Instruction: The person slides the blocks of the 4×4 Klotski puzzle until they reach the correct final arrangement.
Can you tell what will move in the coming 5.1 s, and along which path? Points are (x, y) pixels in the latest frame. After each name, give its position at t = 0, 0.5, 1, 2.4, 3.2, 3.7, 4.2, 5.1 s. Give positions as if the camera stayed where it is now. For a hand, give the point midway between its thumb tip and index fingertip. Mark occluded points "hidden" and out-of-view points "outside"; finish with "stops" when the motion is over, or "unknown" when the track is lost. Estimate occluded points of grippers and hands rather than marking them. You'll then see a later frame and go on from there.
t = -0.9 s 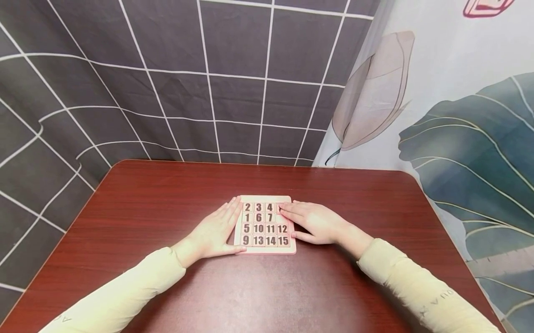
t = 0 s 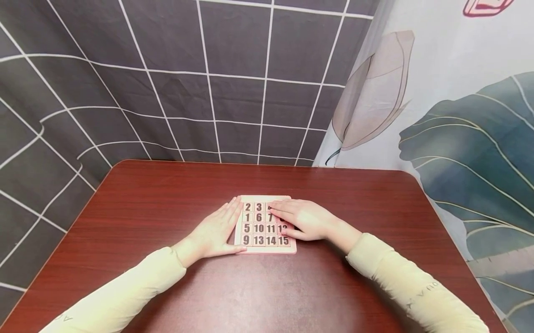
number 3 tile: (259, 207) (259, 207) (259, 207) (268, 207) hidden hidden hidden (269, 207)
number 2 tile: (248, 207) (248, 207) (248, 207) (248, 207) (258, 207) stops
right hand: (278, 223) (286, 221) (281, 220) (269, 219) (263, 218) (260, 227) (257, 225) (255, 240)

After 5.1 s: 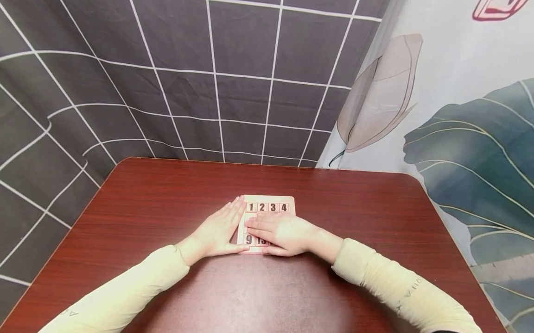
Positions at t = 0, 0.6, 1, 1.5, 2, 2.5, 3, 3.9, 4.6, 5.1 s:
number 9 tile: (249, 240) (249, 240) (249, 240) (249, 237) (250, 228) stops
number 13 tile: (261, 241) (261, 241) (261, 241) (261, 241) (261, 241) (261, 240) (261, 241) (259, 239) (250, 239) (249, 240)
right hand: (258, 239) (258, 230) (256, 238) (257, 252) (258, 241) (271, 252) (273, 256) (268, 255) (261, 255) (282, 256)

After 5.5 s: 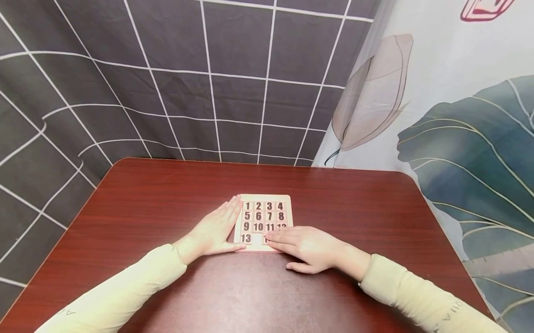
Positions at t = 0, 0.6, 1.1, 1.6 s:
right hand: (280, 255) (273, 256) (298, 257) (292, 257)

